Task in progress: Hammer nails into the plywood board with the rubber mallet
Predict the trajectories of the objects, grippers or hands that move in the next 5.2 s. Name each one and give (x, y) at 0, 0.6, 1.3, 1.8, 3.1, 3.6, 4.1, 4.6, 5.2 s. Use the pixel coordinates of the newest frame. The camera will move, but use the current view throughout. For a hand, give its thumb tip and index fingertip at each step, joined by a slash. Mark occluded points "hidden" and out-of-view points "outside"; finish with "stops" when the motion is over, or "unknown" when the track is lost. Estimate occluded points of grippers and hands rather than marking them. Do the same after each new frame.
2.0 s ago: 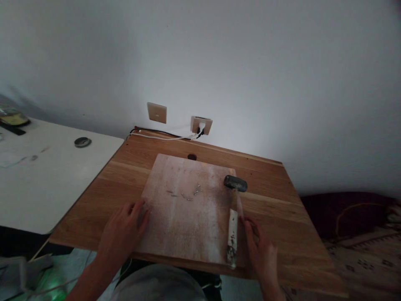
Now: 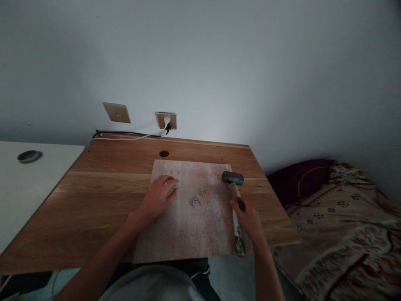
rubber mallet with white-wrapped handle: (236, 206) (153, 204) (125, 205) (135, 201) (150, 190) (149, 194) (147, 192) (150, 191) (161, 188)
left hand: (174, 189)/(178, 185) (147, 204)/(160, 202) (122, 209)/(136, 207) (121, 221)/(128, 210) (142, 204)/(148, 196) (146, 205)/(148, 199) (148, 204)/(149, 196) (148, 204)/(151, 198) (157, 201)/(161, 198)
right hand: (232, 200)/(232, 200) (193, 196)/(191, 191) (176, 199)/(174, 201) (181, 190)/(176, 187) (172, 174)/(170, 166) (197, 198)/(194, 196) (186, 188)/(183, 190) (181, 173)/(176, 175) (188, 179)/(188, 176)

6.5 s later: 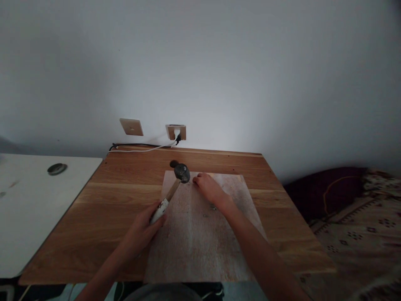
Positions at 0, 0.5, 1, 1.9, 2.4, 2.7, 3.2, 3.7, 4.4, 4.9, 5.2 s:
rubber mallet with white-wrapped handle: (167, 199) (179, 198) (178, 198) (184, 196) (187, 197) (181, 197) (179, 197) (193, 197) (187, 196) (187, 197) (196, 195)
left hand: (166, 214)/(168, 206) (179, 213)/(178, 209) (177, 214)/(176, 209) (184, 212)/(182, 208) (187, 212)/(185, 208) (181, 213)/(179, 207) (180, 213)/(177, 205) (192, 212)/(192, 210) (187, 211)/(185, 207) (187, 212)/(185, 207) (196, 210)/(193, 208)
right hand: (196, 183)/(195, 186) (206, 189)/(205, 182) (212, 193)/(209, 193) (204, 186)/(204, 182) (215, 198)/(214, 202) (213, 184)/(209, 179) (209, 184)/(204, 183) (219, 194)/(215, 191) (220, 203)/(214, 208) (218, 184)/(214, 184) (216, 184)/(214, 186)

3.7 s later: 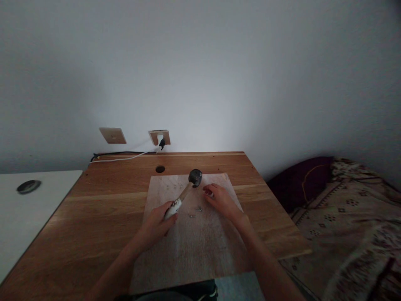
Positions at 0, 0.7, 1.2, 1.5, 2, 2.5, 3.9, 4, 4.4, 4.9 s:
rubber mallet with white-wrapped handle: (179, 200) (172, 199) (173, 201) (181, 198) (187, 199) (179, 198) (190, 196) (187, 195) (182, 196) (181, 196)
left hand: (178, 214)/(178, 213) (172, 214)/(171, 212) (173, 216)/(172, 211) (181, 212)/(180, 211) (185, 214)/(185, 211) (180, 213)/(177, 213) (190, 210)/(189, 209) (187, 210)/(186, 209) (183, 210)/(181, 206) (183, 212)/(181, 209)
right hand: (206, 195)/(202, 192) (206, 203)/(201, 208) (204, 184)/(200, 185) (203, 185)/(201, 187) (200, 214)/(195, 212) (213, 184)/(210, 186) (192, 218)/(189, 219) (197, 211)/(192, 214) (202, 210)/(199, 203) (220, 188)/(217, 188)

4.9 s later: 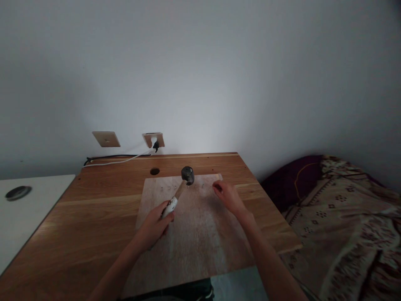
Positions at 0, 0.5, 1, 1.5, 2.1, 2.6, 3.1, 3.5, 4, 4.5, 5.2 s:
rubber mallet with white-wrapped handle: (175, 198) (178, 200) (194, 195) (198, 196) (188, 196) (199, 198) (203, 215) (200, 216) (206, 215) stops
plywood board: (185, 225) (185, 225) (185, 225) (185, 225) (185, 225) (185, 225) (185, 225) (185, 225) (192, 222) (226, 206) (179, 212)
left hand: (176, 213)/(175, 212) (179, 215)/(177, 213) (194, 210)/(193, 210) (198, 210)/(196, 211) (189, 209)/(188, 207) (197, 212)/(197, 213) (194, 226)/(198, 215) (188, 228)/(191, 221) unknown
right hand: (214, 189)/(211, 189) (213, 185)/(209, 187) (212, 189)/(212, 185) (220, 190)/(216, 186) (213, 186)/(209, 186) (219, 193)/(216, 185) (237, 218)/(236, 212) (225, 240)/(222, 229) (225, 243)/(225, 227) (273, 226)/(274, 215) (224, 238)/(228, 219)

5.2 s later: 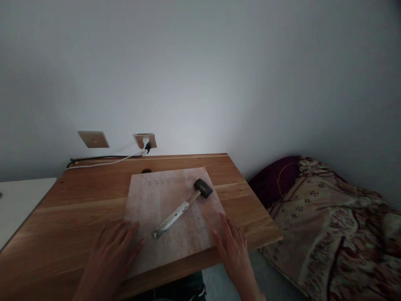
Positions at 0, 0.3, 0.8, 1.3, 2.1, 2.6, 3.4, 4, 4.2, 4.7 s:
rubber mallet with white-wrapped handle: (187, 205) (167, 208) (191, 219) (199, 208) (177, 205) (144, 202) (181, 212) (180, 215) stops
plywood board: (172, 213) (149, 220) stops
left hand: (136, 243)/(140, 231) (138, 243)/(140, 234) (165, 269)/(171, 259) (143, 252)/(149, 249) (132, 190)/(132, 181) (134, 194)/(123, 173) (129, 190)/(132, 181) (128, 188)/(134, 186) (127, 181)/(131, 180) (133, 187)/(134, 185)
right hand: (216, 236)/(219, 217) (196, 224)/(194, 219) (180, 211)/(183, 213) (191, 204)/(193, 197) (168, 201)/(170, 203) (137, 202)/(136, 200) (179, 209)/(182, 202) (182, 210)/(192, 195) (185, 185)/(185, 182) (179, 175)/(177, 178)

